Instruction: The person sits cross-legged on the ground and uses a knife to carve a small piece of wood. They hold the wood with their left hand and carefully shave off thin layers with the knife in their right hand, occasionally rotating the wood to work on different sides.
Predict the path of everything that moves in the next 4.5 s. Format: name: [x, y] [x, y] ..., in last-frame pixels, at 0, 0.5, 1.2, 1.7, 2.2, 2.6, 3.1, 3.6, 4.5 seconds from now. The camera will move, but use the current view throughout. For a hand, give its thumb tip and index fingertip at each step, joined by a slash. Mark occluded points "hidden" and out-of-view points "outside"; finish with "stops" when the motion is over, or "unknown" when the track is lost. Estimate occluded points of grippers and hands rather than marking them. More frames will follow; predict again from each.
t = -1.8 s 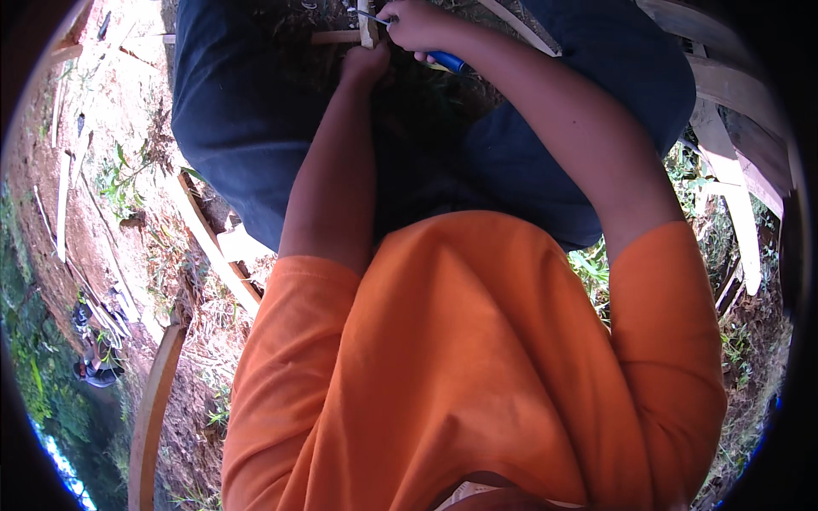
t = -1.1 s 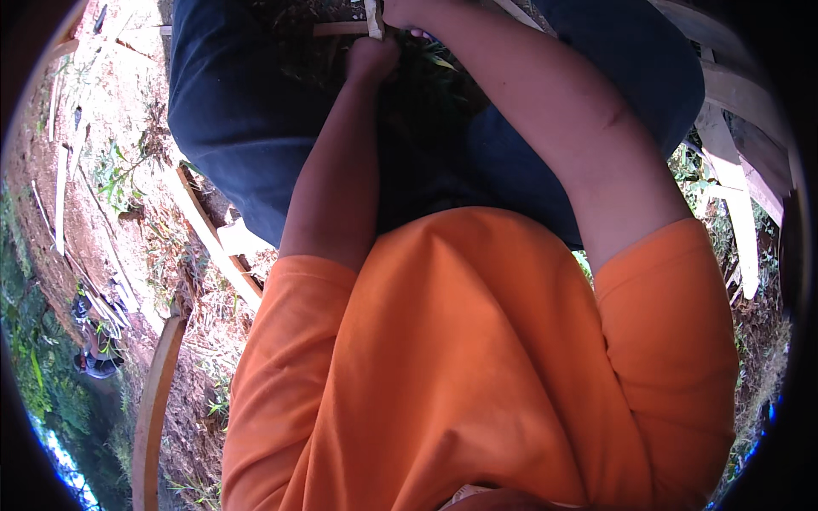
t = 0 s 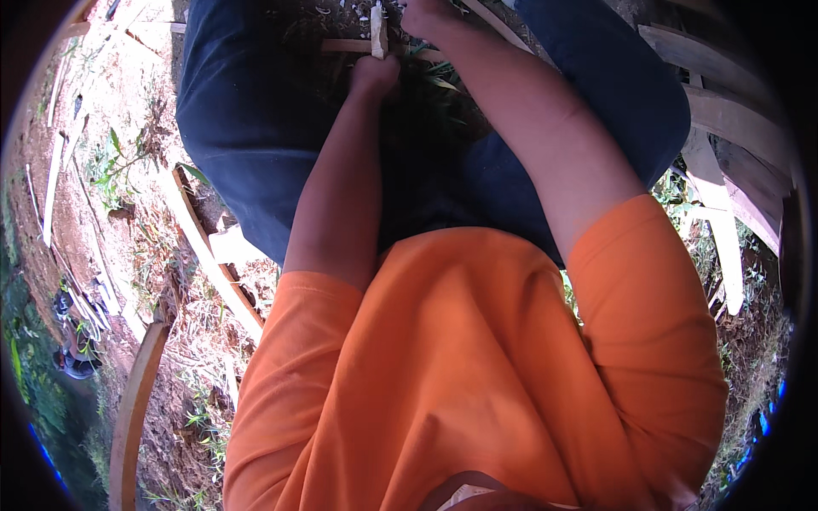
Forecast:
blue-handled knife: hidden [448, 40] [446, 43] [443, 46] [433, 41] [447, 40] [465, 39] [456, 41] [441, 46]
right hand: [410, 8]/[410, 3] [411, 28]/[404, 30] [400, 16]/[399, 15] [413, 32]/[409, 42] [401, 33]/[403, 31] [395, 9]/[396, 4] [411, 21]/[406, 24] [392, 21]/[397, 18] [407, 26]/[409, 29]

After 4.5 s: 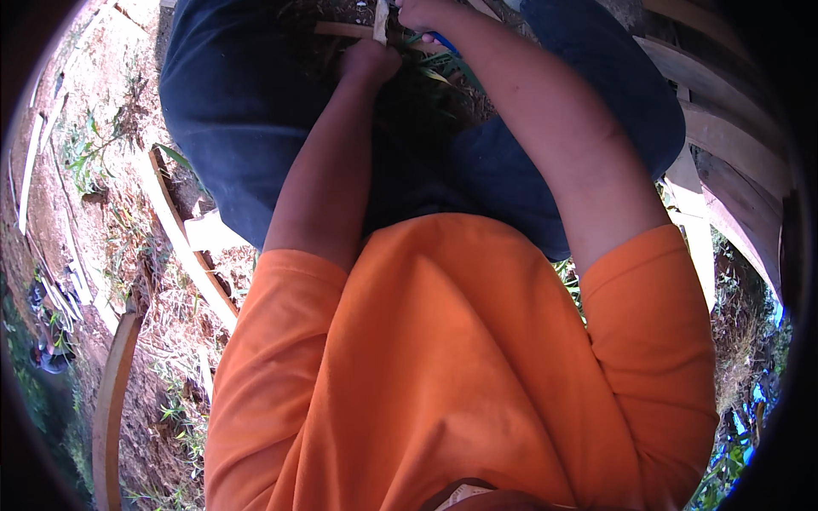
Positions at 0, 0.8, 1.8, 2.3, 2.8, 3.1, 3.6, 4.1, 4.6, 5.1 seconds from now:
blue-handled knife: [438, 38] [458, 34] [464, 44] [459, 40] [455, 37] [426, 65] [424, 71] [420, 69] [442, 55] [465, 41]
left hand: [392, 52]/[377, 55] [394, 50]/[375, 50] [392, 52]/[375, 53] [395, 50]/[377, 50] [385, 31]/[392, 44] [375, 35]/[382, 47] [375, 35]/[382, 51] [389, 39]/[392, 48] stops
right hand: [407, 15]/[408, 18] [420, 15]/[416, 19] [421, 17]/[414, 18] [415, 9]/[415, 9] outside [399, 32]/[393, 14] [402, 40]/[389, 20] [394, 36]/[385, 19] [381, 15]/[384, 17] [421, 6]/[412, 4]

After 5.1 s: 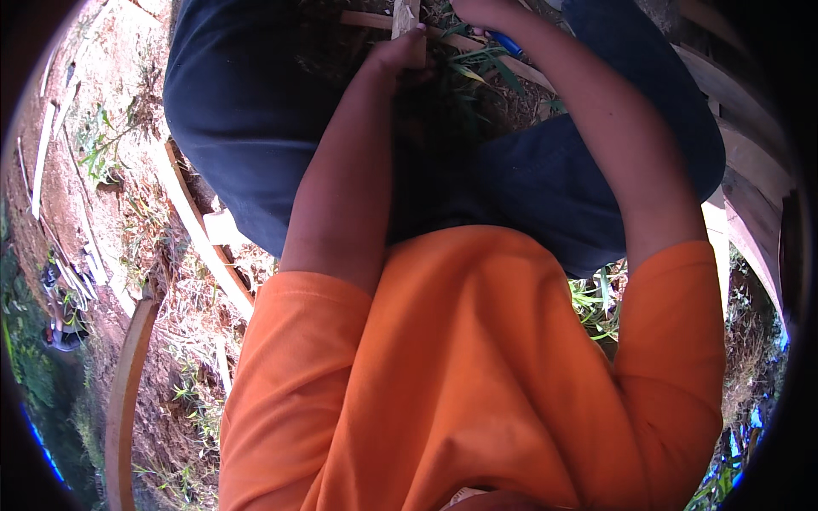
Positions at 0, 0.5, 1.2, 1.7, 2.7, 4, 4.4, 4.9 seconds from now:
blue-handled knife: [500, 38] [505, 62] [491, 69] [458, 45] [485, 47] [500, 50] [517, 44] [538, 38]
left hand: [424, 30]/[424, 45] [415, 59]/[383, 52] [429, 61]/[402, 62] [441, 62]/[412, 62] [441, 58]/[418, 68] [444, 63]/[419, 71] [440, 58]/[419, 69] [427, 63]/[398, 58]
right hand: outside [457, 23]/[446, 17] [450, 36]/[450, 33] [433, 2]/[431, 2] [449, 26]/[444, 33] [454, 18]/[442, 16] [441, 16]/[445, 20] outside

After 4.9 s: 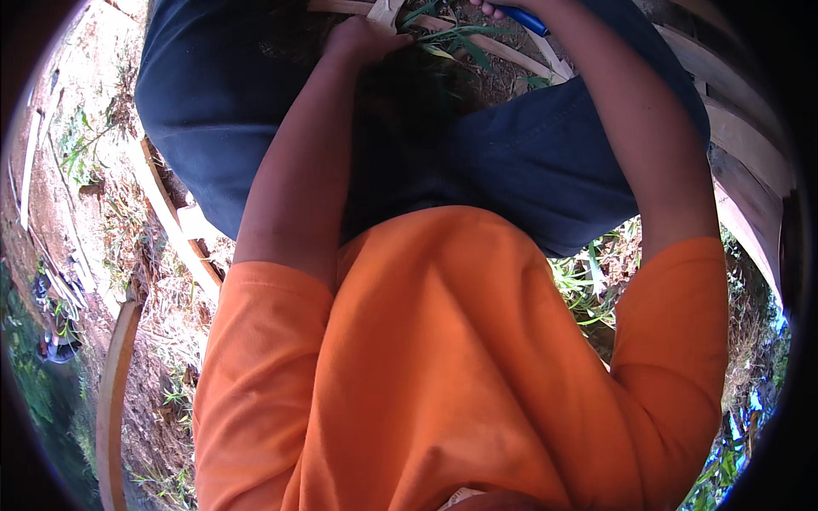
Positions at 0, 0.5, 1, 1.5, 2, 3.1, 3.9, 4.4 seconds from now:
small pale wood piece: [385, 14] [378, 7] outside [371, 14] [367, 17] [373, 17] [379, 20] [381, 14]
blue-handled knife: [516, 15] [508, 59] [510, 45] [493, 52] [483, 57] [476, 58] [452, 57] [480, 40]
left hand: [402, 44]/[372, 40] [373, 23]/[362, 3] outside outside outside outside outside outside
right hand: outside [458, 16]/[450, 10] outside [447, 7]/[441, 1] [436, 18]/[430, 12] [423, 17]/[431, 2] [397, 17]/outside outside

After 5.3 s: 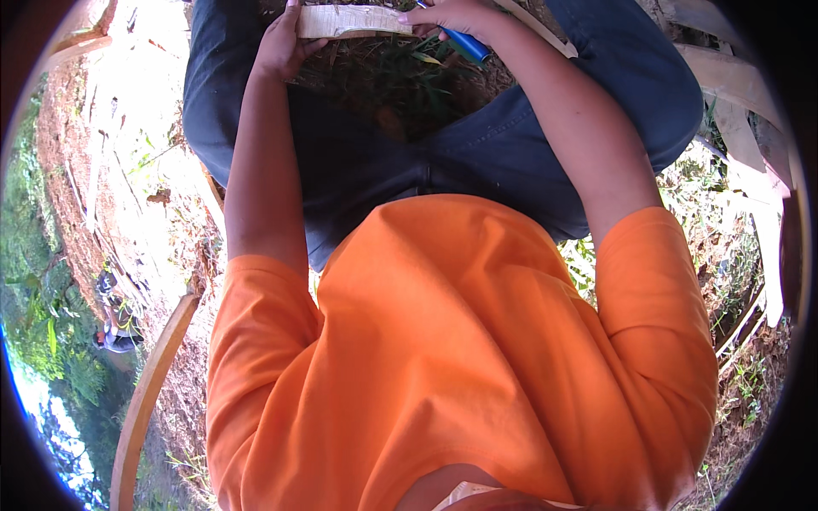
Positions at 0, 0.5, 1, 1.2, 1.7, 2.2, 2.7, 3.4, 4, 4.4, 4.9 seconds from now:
small pale wood piece: [354, 20] [344, 35] [352, 35] [356, 38] [364, 35] [370, 36] [373, 31] stops
blue-handled knife: [458, 37] [430, 33] [439, 41] [435, 45] [438, 58] [444, 57] [437, 54] [456, 46] [435, 43] [448, 44] [434, 44]
left hand: [291, 2]/[314, 9] [277, 17]/[295, 24] [348, 54]/[337, 44] [357, 61]/[336, 54] [374, 64]/[338, 58] [383, 67]/[343, 61] [387, 59]/[349, 57] [386, 61]/[355, 58] stops
right hand: [402, 17]/outside [396, 22]/outside [411, 9]/[403, 3] [406, 16]/[396, 8] [402, 31]/[395, 26] [404, 30]/[398, 32] [399, 25]/[393, 24] [408, 23]/[402, 29] [396, 14]/[393, 16] stops

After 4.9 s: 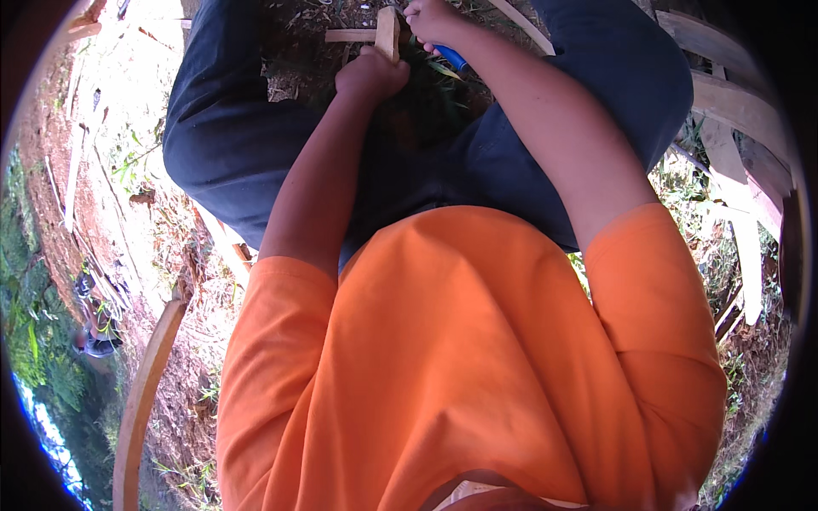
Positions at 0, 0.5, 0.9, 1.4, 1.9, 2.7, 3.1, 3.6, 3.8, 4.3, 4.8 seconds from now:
blue-handled knife: [446, 54] [453, 52] [461, 47] [438, 52] [454, 47] [439, 45] [440, 43] [450, 40] [444, 49] [438, 35] [439, 38]
left hand: [398, 63]/[367, 57] [386, 69]/[372, 58] [395, 72]/[363, 62] [397, 71]/[363, 66] [393, 66]/[365, 58] [390, 53]/[368, 58] stops

